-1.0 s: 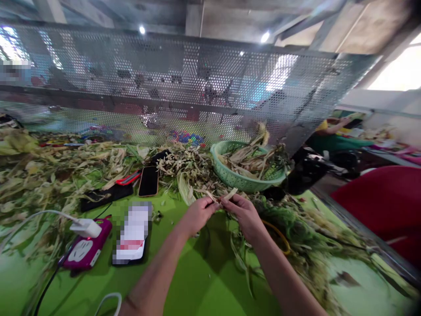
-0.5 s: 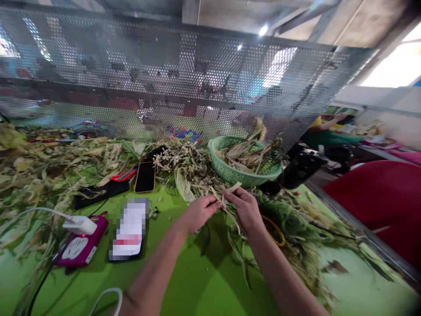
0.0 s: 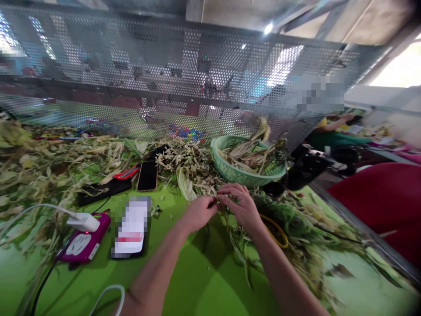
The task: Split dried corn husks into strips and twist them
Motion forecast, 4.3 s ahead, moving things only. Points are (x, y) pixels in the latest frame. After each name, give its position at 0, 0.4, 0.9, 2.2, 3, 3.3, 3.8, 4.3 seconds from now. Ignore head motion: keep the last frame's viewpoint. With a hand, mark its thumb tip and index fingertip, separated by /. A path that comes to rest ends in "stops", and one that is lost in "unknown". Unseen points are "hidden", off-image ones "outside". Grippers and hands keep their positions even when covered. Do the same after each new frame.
bunch of dried corn husk strips: (216, 200) (223, 204) (223, 199) (211, 194) (207, 189) (197, 182) (184, 176) (203, 185)
left hand: (222, 204)/(222, 209) (226, 211)/(225, 217) (225, 202)/(226, 209) (214, 190)/(214, 192) (208, 186)/(206, 186) (195, 179)/(194, 179) (183, 172)/(183, 173) (205, 182)/(203, 182)
right hand: (221, 195)/(220, 194) (224, 195)/(224, 197) (228, 190)/(227, 189) (223, 192)/(223, 197) (209, 204)/(210, 198) (209, 204)/(211, 210) (227, 190)/(228, 195) (212, 199)/(211, 193)

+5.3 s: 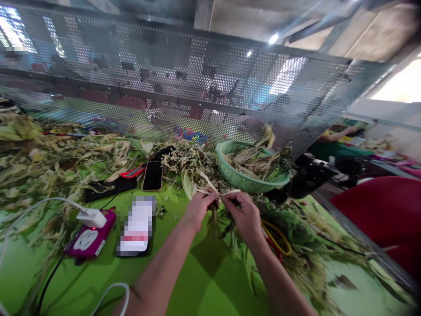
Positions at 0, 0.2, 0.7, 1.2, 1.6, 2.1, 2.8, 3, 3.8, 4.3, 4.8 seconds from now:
bunch of dried corn husk strips: (218, 196) (217, 197) (221, 198) (225, 200) (230, 202) (228, 202) (227, 204) (223, 199) (219, 194) (219, 195) (226, 200)
left hand: (220, 192)/(219, 196) (220, 192)/(221, 197) (225, 197)/(224, 203) (228, 201)/(233, 205) (232, 206)/(235, 211) (228, 207)/(228, 214) (232, 211)/(233, 217) (224, 198)/(226, 202) (221, 193)/(220, 195) (222, 195)/(222, 196) (231, 206)/(228, 203)
right hand: (225, 198)/(224, 201) (224, 199)/(223, 199) (228, 198)/(227, 200) (228, 198)/(224, 199) (232, 198)/(234, 202) (232, 197)/(236, 194) (229, 198)/(228, 199) (234, 195)/(232, 193) (227, 199)/(227, 203) (228, 198)/(226, 198) (233, 196)/(231, 199)

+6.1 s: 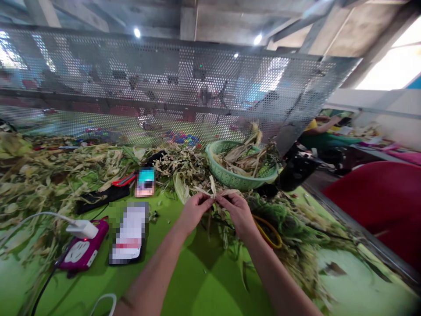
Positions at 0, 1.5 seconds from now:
bunch of dried corn husk strips: (214, 197) (185, 182)
left hand: (216, 199)/(215, 200) (185, 179)/(187, 179)
right hand: (218, 195)/(217, 197) (199, 229)/(195, 229)

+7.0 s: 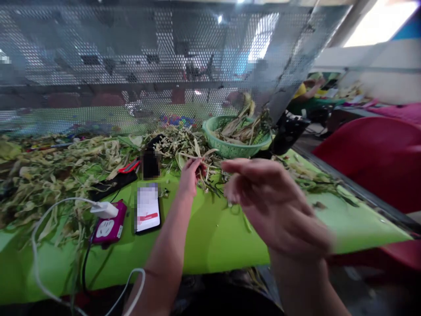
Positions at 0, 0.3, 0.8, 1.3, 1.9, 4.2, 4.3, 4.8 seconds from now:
bunch of dried corn husk strips: (201, 169) (206, 160) (211, 162) (218, 164) (220, 165) (206, 165) stops
left hand: (201, 158)/(203, 159) (203, 157)/(206, 159) (211, 161)/(211, 165) (220, 163)/(219, 168) (222, 167)/(221, 172) (207, 161)/(209, 163) stops
right hand: (245, 180)/(228, 162) (216, 161)/(212, 149) (219, 162)/(215, 162) (221, 162)/(219, 162) (220, 162)/(223, 162) (234, 162)/(229, 157) (226, 162)/(222, 159) (214, 169)/(214, 169)

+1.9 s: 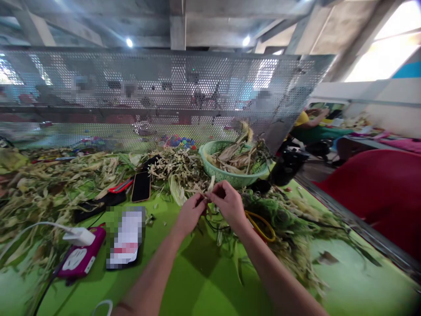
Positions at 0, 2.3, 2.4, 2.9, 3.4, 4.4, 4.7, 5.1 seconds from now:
bunch of dried corn husk strips: (207, 195) (193, 193) (195, 193) (196, 195) (202, 197) (200, 194) (196, 193) (194, 194)
left hand: (209, 198)/(209, 203) (194, 190)/(196, 192) (194, 190)/(196, 192) (195, 190)/(196, 194) (205, 199)/(204, 202) (200, 192)/(202, 195) (194, 189)/(197, 192) (193, 189)/(196, 196)
right hand: (207, 192)/(211, 192) (216, 197)/(213, 190) (210, 195)/(207, 190) (201, 199)/(202, 198) (204, 200)/(201, 198) (206, 198)/(206, 197) (202, 203)/(203, 195) (201, 208)/(193, 205)

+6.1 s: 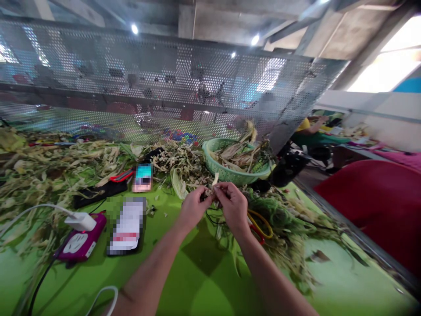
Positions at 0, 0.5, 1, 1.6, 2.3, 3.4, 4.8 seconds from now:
bunch of dried corn husk strips: (212, 189) (201, 186) (205, 187) (209, 187) (206, 186) (204, 193) (208, 193)
left hand: (214, 195)/(213, 197) (202, 185)/(201, 191) (205, 191)/(206, 194) (210, 195)/(210, 192) (206, 189)/(207, 192) (205, 199)/(205, 200) (209, 199)/(211, 201)
right hand: (216, 188)/(215, 187) (210, 191)/(207, 189) (208, 193)/(207, 193) (212, 189)/(212, 192) (211, 189)/(212, 192) (207, 193)/(208, 194) (215, 191)/(215, 186)

